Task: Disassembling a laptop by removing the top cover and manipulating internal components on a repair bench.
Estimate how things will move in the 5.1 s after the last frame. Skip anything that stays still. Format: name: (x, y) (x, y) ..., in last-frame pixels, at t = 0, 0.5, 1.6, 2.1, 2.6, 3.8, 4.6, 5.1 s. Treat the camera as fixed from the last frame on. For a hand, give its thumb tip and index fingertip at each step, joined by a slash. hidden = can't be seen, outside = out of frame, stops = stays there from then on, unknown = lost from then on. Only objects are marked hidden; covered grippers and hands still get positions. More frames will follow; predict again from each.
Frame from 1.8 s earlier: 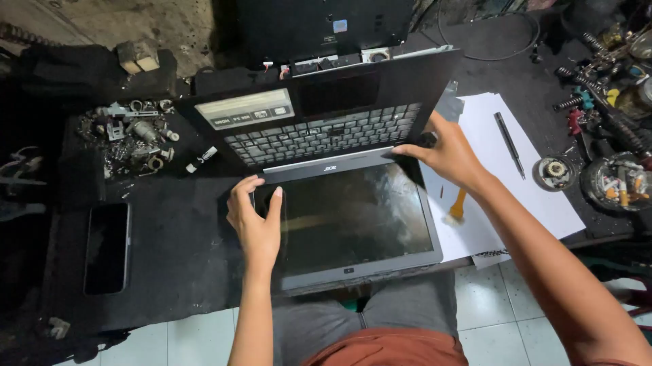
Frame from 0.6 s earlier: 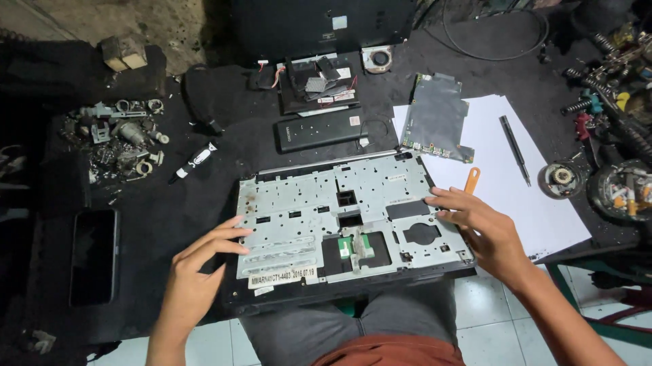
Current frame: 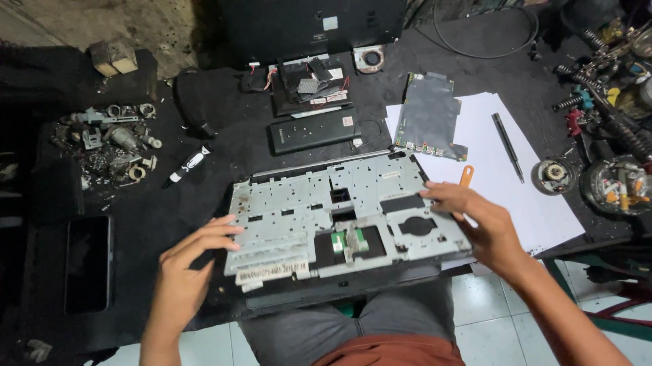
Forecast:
partly disassembled Acer laptop: (342, 224) (337, 215) (339, 219) (338, 225) (336, 226) (327, 196) (328, 214) (326, 208)
left hand: (231, 250)/(238, 252) (206, 227)/(228, 209) (227, 239)/(239, 233) (214, 251)/(244, 244) (211, 251)/(242, 245) (210, 159)/(205, 152) (318, 240)/(298, 227) (340, 236)/(325, 201)
right hand: (430, 234)/(432, 207) (424, 172)/(409, 149) (427, 163)/(403, 146) (431, 160)/(404, 148) (435, 169)/(403, 150) (406, 154)/(409, 158) (423, 163)/(401, 150) (422, 164)/(408, 158)

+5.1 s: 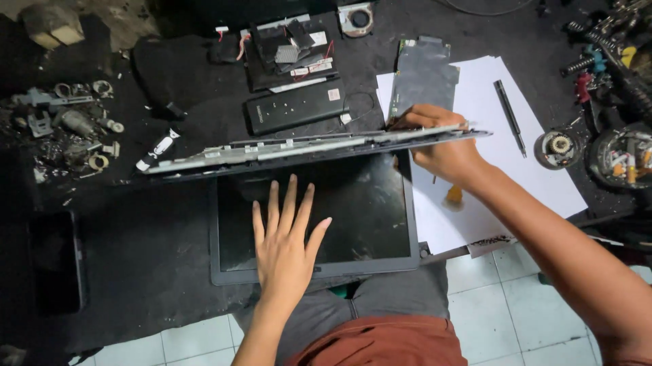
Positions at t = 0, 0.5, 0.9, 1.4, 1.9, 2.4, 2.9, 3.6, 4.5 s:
partly disassembled Acer laptop: (314, 193) (309, 162) (307, 154) (308, 153) (308, 154) (306, 161) (307, 150) (306, 152) (307, 176)
right hand: (418, 140)/(402, 134) (382, 131)/(411, 135) (391, 133)/(426, 130) (388, 142)/(403, 131) (400, 134)/(406, 137) (397, 135)/(402, 136) (415, 111)/(406, 111) (421, 120)/(410, 106) (396, 133)/(401, 133)

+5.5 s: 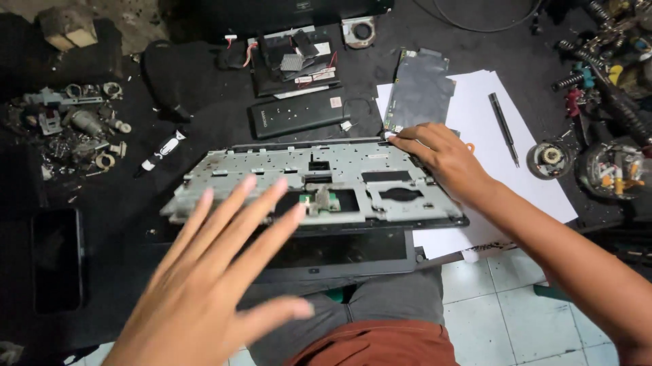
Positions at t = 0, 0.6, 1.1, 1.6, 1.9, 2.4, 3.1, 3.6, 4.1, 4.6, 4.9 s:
black precision screwdriver: (504, 128) (504, 128) (504, 128) (504, 128) (504, 128) (504, 128) (504, 128) (504, 128) (504, 128) (504, 128) (552, 92)
left hand: (310, 314)/(301, 205) (275, 287)/(314, 236) (297, 292)/(315, 242) (300, 288)/(316, 245) (306, 268)/(314, 236) (397, 209)/(384, 156) (398, 207)/(383, 159) (396, 207)/(381, 158) (396, 206)/(382, 156) (397, 206)/(390, 157) (394, 214)/(396, 161)
right hand: (419, 149)/(392, 136) (413, 158)/(393, 141) (442, 165)/(392, 143) (439, 167)/(393, 145) (443, 167)/(394, 141) (421, 163)/(394, 153) (414, 95)/(395, 80) (355, 80)/(356, 71) (390, 70)/(383, 67) (500, 116)/(530, 123) (513, 113)/(519, 122)

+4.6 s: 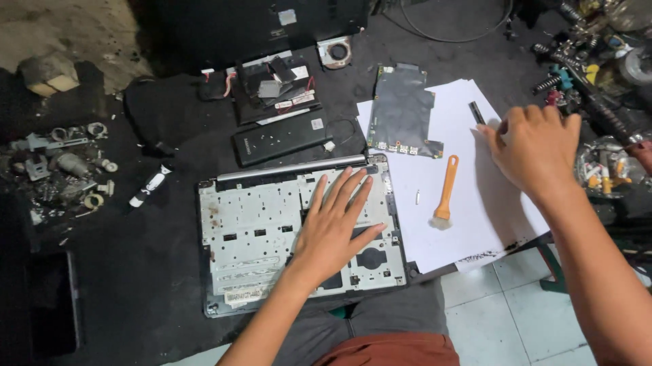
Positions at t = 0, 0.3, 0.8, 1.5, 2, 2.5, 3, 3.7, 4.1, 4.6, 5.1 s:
black precision screwdriver: (479, 118) (496, 124) (412, 121) (398, 133) (382, 140) (387, 138) (385, 143) (400, 116) (466, 131) (462, 145) (462, 145)
left hand: (383, 227)/(372, 177) (381, 234)/(378, 181) (383, 205)/(372, 168) (383, 204)/(371, 168) (381, 205)/(371, 168) (382, 205)/(371, 168) (381, 206)/(371, 169) (376, 198)/(348, 158) (354, 164)/(350, 155) (345, 154)/(347, 156) (345, 159)/(338, 159)
right hand: (481, 125)/(512, 129) (493, 122)/(500, 130) (404, 130)/(448, 76) (389, 149)/(422, 110) (385, 151)/(398, 118) (384, 150)/(397, 112) (382, 151)/(391, 120) (385, 137)/(413, 84) (467, 147)/(480, 92) (375, 151)/(370, 145) (371, 165)/(378, 157)

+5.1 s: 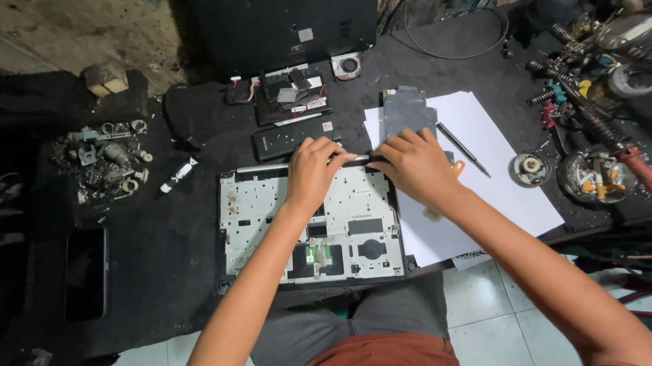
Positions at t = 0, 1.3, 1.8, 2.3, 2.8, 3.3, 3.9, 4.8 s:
left hand: (351, 157)/(345, 158) (252, 170)/(250, 170) (256, 172)/(255, 172) (302, 157)/(304, 162) (305, 160)/(304, 162) (236, 178)/(238, 171) (235, 168)/(238, 167) (228, 171)/(233, 168)
right hand: (376, 164)/(382, 157) (354, 159)/(357, 157) (353, 158)/(355, 156) (317, 161)/(319, 156) (318, 159)/(322, 155) (363, 157)/(369, 151) stops

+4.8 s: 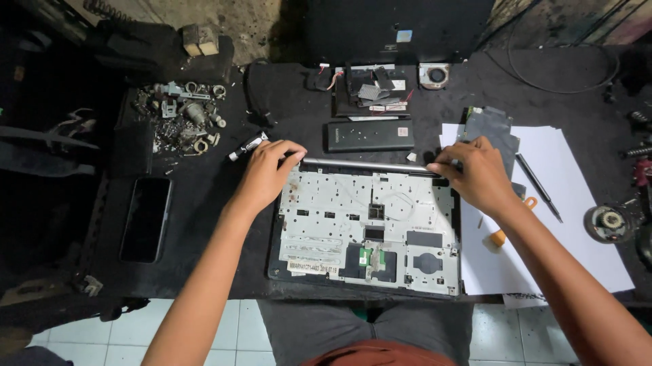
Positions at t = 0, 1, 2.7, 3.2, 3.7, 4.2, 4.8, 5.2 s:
motherboard with grey film backing: (489, 132) (489, 132) (489, 132) (496, 145) (481, 147) (493, 145) (420, 198) (431, 205)
left hand: (301, 155)/(305, 153) (317, 164)/(321, 162) (356, 227)/(368, 223) (356, 225)/(368, 222) (356, 223)/(370, 225) (356, 227)/(368, 225) (349, 224)/(359, 213) (342, 276)/(337, 241)
right hand: (434, 167)/(437, 166) (407, 169)/(406, 168) (531, 177)/(521, 179) (481, 147)/(516, 153) (470, 160)/(523, 124) (506, 145)/(528, 135) (460, 202)/(434, 196) (442, 226)/(413, 215)

